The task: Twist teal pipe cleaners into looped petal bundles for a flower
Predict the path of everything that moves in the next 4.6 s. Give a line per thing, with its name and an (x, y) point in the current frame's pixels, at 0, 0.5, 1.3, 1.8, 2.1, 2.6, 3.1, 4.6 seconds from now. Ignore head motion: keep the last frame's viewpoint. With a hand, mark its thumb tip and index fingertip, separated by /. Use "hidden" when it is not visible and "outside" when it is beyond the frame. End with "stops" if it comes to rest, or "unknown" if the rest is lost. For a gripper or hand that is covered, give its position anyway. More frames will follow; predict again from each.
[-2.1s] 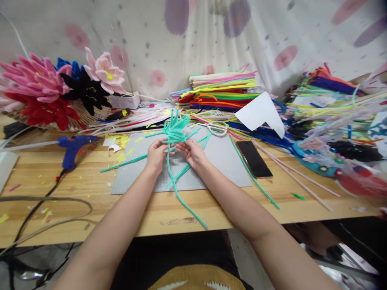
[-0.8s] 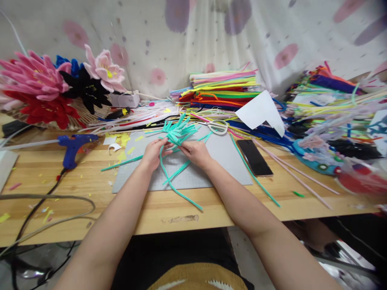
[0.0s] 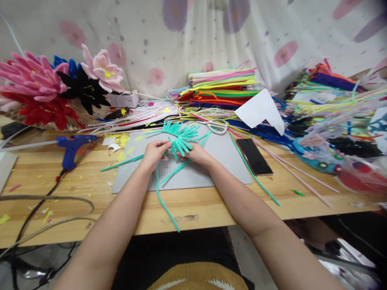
teal pipe cleaner petal bundle with long stem: (180, 139) (181, 143) (178, 145) (181, 145) (178, 145) (177, 143) (175, 144) (177, 149)
left hand: (173, 143)/(171, 143) (177, 145)/(175, 147) (176, 147)/(174, 148) (175, 146)/(174, 146) (171, 144)/(172, 139) (170, 141)/(171, 141) (171, 143)/(168, 146) (172, 152)/(172, 150)
right hand: (177, 153)/(176, 153) (186, 134)/(186, 135) (171, 141)/(171, 142) (176, 142)/(175, 145) (172, 139)/(174, 142) (171, 144)/(173, 140) (172, 144)/(169, 140) (176, 152)/(169, 145)

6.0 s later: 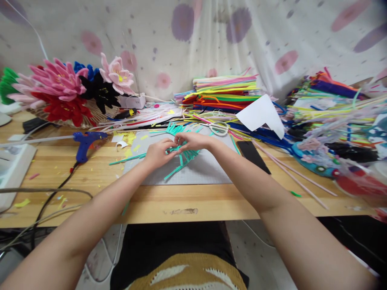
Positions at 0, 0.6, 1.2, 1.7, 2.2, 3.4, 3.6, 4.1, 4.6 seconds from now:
teal pipe cleaner petal bundle with long stem: (182, 148) (183, 146) (183, 146) (183, 146) (177, 143) (174, 140) (173, 140) (174, 140) (175, 143)
left hand: (178, 152)/(179, 148) (182, 151)/(180, 146) (180, 147)/(178, 145) (179, 142)/(176, 146) (172, 141)/(171, 142) (171, 142)/(171, 144) (175, 146)/(169, 148) (174, 147)/(169, 152) (174, 148)/(173, 147)
right hand: (179, 153)/(176, 146) (181, 150)/(177, 145) (179, 142)/(178, 143) (178, 142)/(175, 140) (177, 146)/(175, 137) (174, 143)/(173, 141) (174, 145)/(174, 144) (176, 147)/(175, 146) (177, 146)/(177, 144)

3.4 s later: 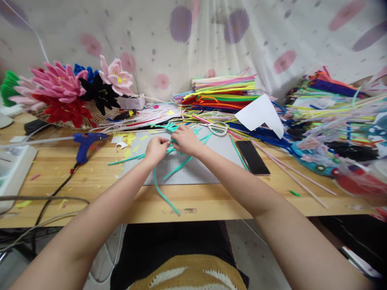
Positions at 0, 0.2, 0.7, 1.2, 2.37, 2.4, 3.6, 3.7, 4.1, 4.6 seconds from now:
teal pipe cleaner petal bundle with long stem: (174, 140) (172, 140) (173, 141) (174, 143) (176, 143) (176, 143) (182, 145) (182, 146) (181, 145) (184, 148)
left hand: (171, 142)/(170, 145) (174, 146)/(169, 149) (174, 147)/(168, 152) (173, 148)/(173, 147) (175, 143)/(174, 145) (174, 143)/(174, 144) (178, 148)/(172, 153) (179, 149)/(173, 154) (177, 153)/(171, 158) (178, 153)/(175, 156)
right hand: (173, 144)/(172, 141) (173, 146)/(173, 144) (175, 148)/(174, 146) (176, 146)/(176, 145) (178, 148)/(176, 145) (178, 148)/(176, 145) (184, 137)/(189, 130) (185, 143)/(190, 137) (178, 155)/(181, 149) (177, 131)/(176, 129)

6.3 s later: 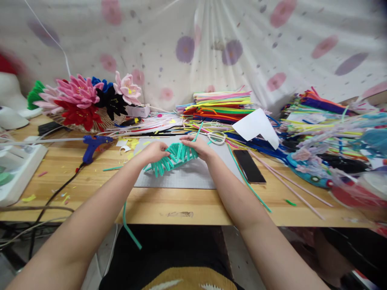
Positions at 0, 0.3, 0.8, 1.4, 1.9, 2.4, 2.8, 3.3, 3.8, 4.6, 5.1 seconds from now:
right hand: (182, 142)/(180, 140) (183, 144)/(184, 144) (180, 145)/(181, 144) (178, 149)/(177, 144) (181, 151)/(181, 147) (178, 148)/(177, 146) (179, 152)/(182, 152) (177, 154)/(176, 152) (177, 155)/(176, 151) (174, 153)/(174, 150) (182, 143)/(184, 141)

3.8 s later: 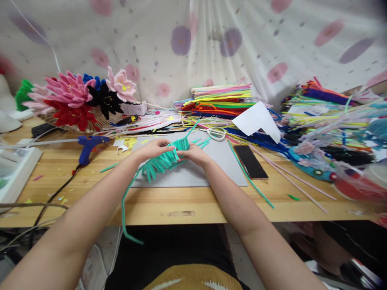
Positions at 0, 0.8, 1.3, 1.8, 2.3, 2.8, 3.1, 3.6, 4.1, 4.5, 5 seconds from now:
teal pipe cleaner petal bundle with long stem: (168, 157) (168, 154) (174, 148) (181, 138) (178, 140) (171, 144) (172, 143) (175, 142) stops
short teal pipe cleaner piece: (170, 167) (170, 167) (170, 167) (170, 167) (170, 167) (164, 169) (168, 161) (168, 154) (165, 153) stops
left hand: (176, 150)/(174, 150) (177, 144)/(174, 144) (169, 150)/(169, 152) (171, 147)/(170, 150) (169, 150)/(166, 151) (160, 147)/(159, 147) (161, 149)/(160, 146) (165, 153)/(166, 147) (167, 153)/(166, 148) (167, 152)/(164, 148) (167, 152)/(162, 148)
right hand: (176, 153)/(175, 149) (173, 151)/(173, 147) (181, 140)/(182, 138) (179, 144)/(181, 140) (177, 143)/(181, 140) (170, 171)/(170, 168) (176, 163)/(174, 163) (173, 153)/(171, 153) stops

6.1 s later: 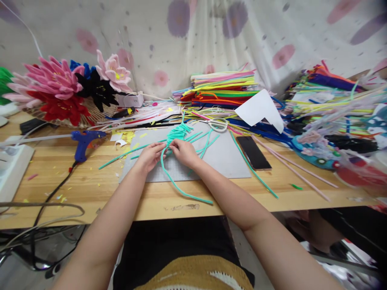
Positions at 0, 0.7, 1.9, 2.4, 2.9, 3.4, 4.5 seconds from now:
left hand: (166, 146)/(164, 144) (170, 147)/(168, 149) (171, 148)/(169, 151) (170, 147)/(170, 151) (170, 149)/(170, 151) (170, 146)/(171, 149) (172, 151)/(172, 152)

